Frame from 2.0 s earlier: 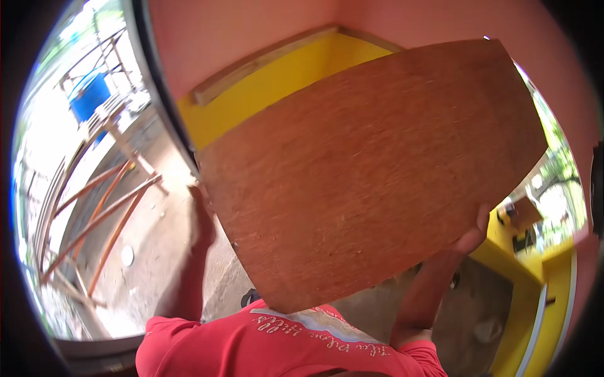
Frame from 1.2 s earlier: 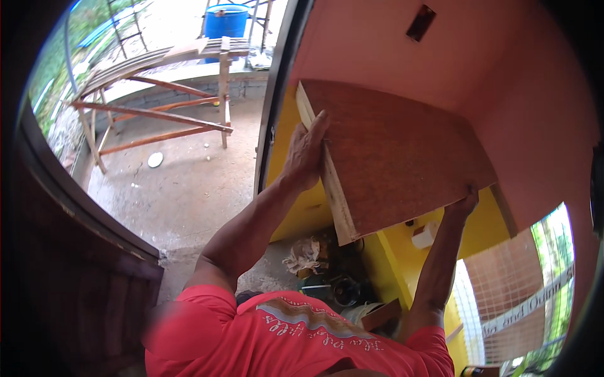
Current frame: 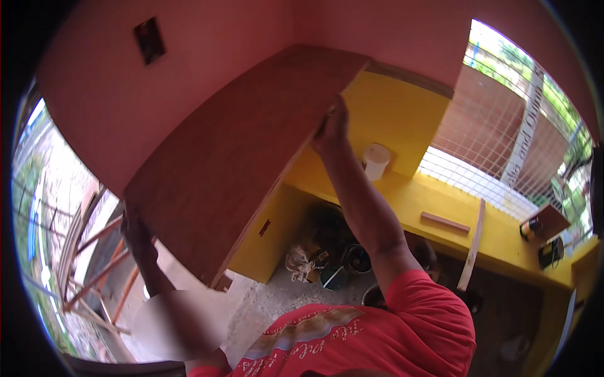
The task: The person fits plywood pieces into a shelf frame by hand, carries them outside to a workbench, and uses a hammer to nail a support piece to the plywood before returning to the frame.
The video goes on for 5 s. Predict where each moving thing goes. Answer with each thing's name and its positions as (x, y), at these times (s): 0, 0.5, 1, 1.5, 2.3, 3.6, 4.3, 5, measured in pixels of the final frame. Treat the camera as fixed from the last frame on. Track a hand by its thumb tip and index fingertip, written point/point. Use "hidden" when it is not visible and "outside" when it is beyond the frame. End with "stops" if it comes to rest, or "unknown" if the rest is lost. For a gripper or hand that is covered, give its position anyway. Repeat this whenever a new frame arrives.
large plywood shelf panel: (236, 156) (246, 140) (231, 159) stops
left hand: (135, 212)/(128, 194) (124, 200)/(124, 197) (193, 292)/(196, 294) (258, 304)/(256, 304) unknown
right hand: (337, 93)/(321, 85) (328, 91)/(314, 97) (406, 239)/(412, 239) (455, 280)/(472, 284) (404, 328)/(411, 317) (398, 308)/(398, 305) (298, 329)/(301, 321) (218, 285)/(224, 280)

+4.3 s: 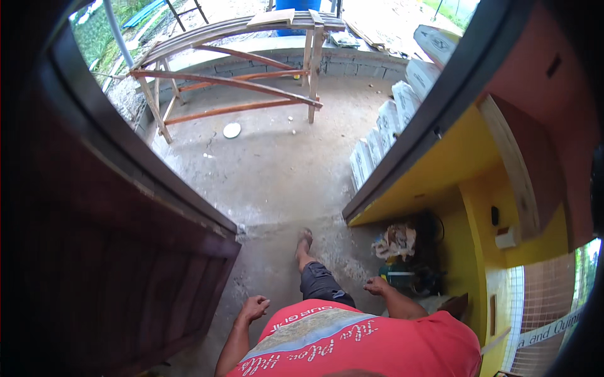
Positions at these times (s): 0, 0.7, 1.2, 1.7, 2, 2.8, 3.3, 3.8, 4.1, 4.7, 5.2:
small square plywood panel: (272, 17) (272, 17) (272, 17) (280, 15) (312, 42) (391, 290) (512, 325) (562, 276) (573, 258) (571, 243) (571, 240)
left hand: (269, 301)/(268, 302) (268, 67)/(280, 75) (268, 24)/(272, 32) (302, 40)/(304, 43) (315, 86)/(315, 91) (365, 266)/(368, 272) (480, 320)/(483, 320) (556, 260)/(556, 254) (572, 236)/(572, 231) (565, 209)/(565, 208) (568, 215)/(567, 210)
right hand: (363, 288)/(367, 284) (345, 196)/(350, 197) (306, 187)/(311, 195) (303, 199)/(308, 207) (280, 227)/(277, 233) (352, 320)/(350, 307) (467, 366)/(472, 361) (554, 300)/(554, 294) (572, 278)/(569, 270) (572, 254)/(566, 251) (569, 253)/(563, 248)

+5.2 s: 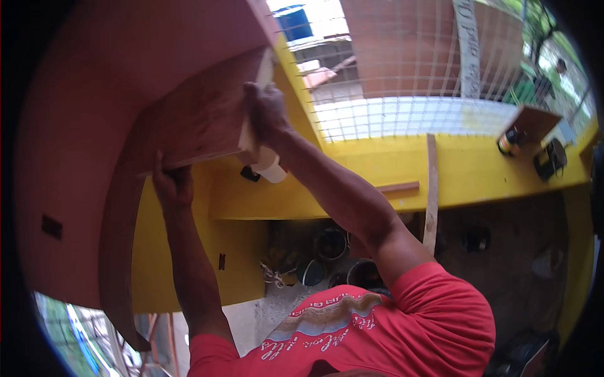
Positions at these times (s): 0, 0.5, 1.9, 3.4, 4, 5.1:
small square plywood panel: (203, 113) (209, 122) (219, 117) hidden (217, 116) (210, 122)
long wooden batten: (432, 193) (432, 193) (432, 193) (437, 197) (293, 227) (208, 196)
left hand: (158, 150)/(168, 133) (167, 159)/(177, 144) (193, 157)/(168, 148) unknown
right hand: (253, 85)/(255, 94) (283, 84)/(276, 95) (268, 88)/(266, 94) (431, 259)/(436, 252) (381, 272)/(373, 207) (303, 201)/(282, 131)

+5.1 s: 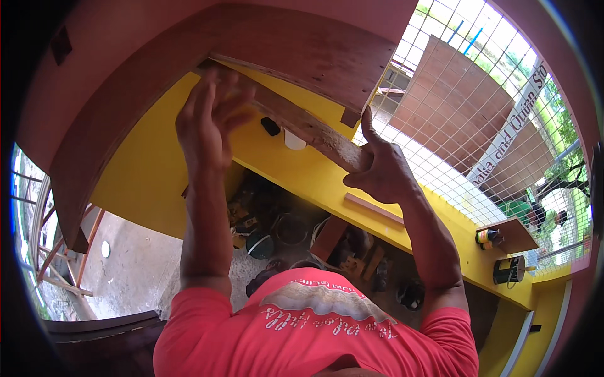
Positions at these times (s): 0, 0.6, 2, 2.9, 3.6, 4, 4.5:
long wooden batten: (288, 118) (234, 115) (251, 92) (262, 89) (252, 91) (252, 87) (261, 88)
left hand: (209, 80)/(220, 73) (250, 91)/(271, 78) (205, 63)/(220, 64) (206, 63)/(221, 54) (212, 61)/(227, 52) (209, 57)/(223, 46) (210, 59)/(223, 47)
right hand: (354, 178)/(370, 111) (356, 167)/(365, 113) (358, 124)/(369, 106) (343, 115)/(367, 101) (348, 113)/(365, 104) (345, 112)/(366, 110) (343, 112)/(367, 105)

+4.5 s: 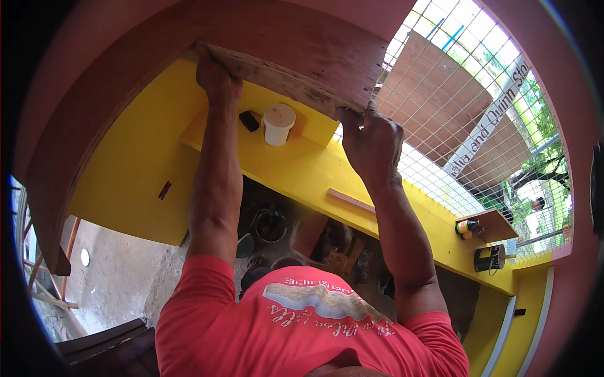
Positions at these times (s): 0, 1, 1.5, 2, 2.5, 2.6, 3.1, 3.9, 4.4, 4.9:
right hand: (343, 111)/(366, 104) (344, 112)/(366, 103) (343, 116)/(363, 105) (348, 113)/(365, 105) (351, 120)/(365, 106) (350, 123)/(364, 105) (348, 118)/(362, 110) (372, 95)/(361, 86) (372, 71)/(345, 64) (367, 70)/(341, 66)

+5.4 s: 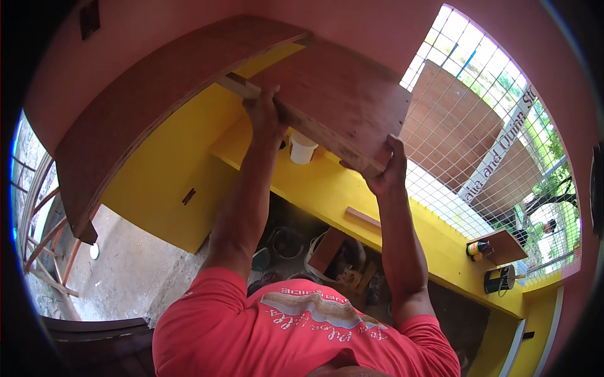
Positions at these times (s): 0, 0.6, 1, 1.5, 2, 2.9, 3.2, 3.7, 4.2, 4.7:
small square plywood panel: (338, 102) (325, 259) (301, 315) (197, 361) (119, 329) (58, 196) (73, 155) (114, 102) (161, 75) (191, 46)
long wooden batten: (307, 127) (241, 261) (244, 336) (163, 367) (97, 341) (45, 200) (61, 155) (106, 102) (158, 72) (176, 51)
left hand: (274, 87)/(269, 81) (274, 265)/(268, 251) (257, 330)/(243, 320) (171, 367)/(158, 360) (104, 336)/(99, 330) (48, 202)/(45, 196) (64, 158)/(61, 152) (107, 102)/(106, 100) (157, 73)/(158, 72) (181, 51)/(181, 54)
right hand: (392, 136)/(368, 124) (367, 289)/(353, 275) (344, 329)/(334, 319) (257, 363)/(243, 358) (159, 343)/(157, 345) (80, 223)/(82, 227) (88, 181)/(88, 184) (119, 126)/(120, 130) (156, 91)/(160, 96) (192, 54)/(196, 57)

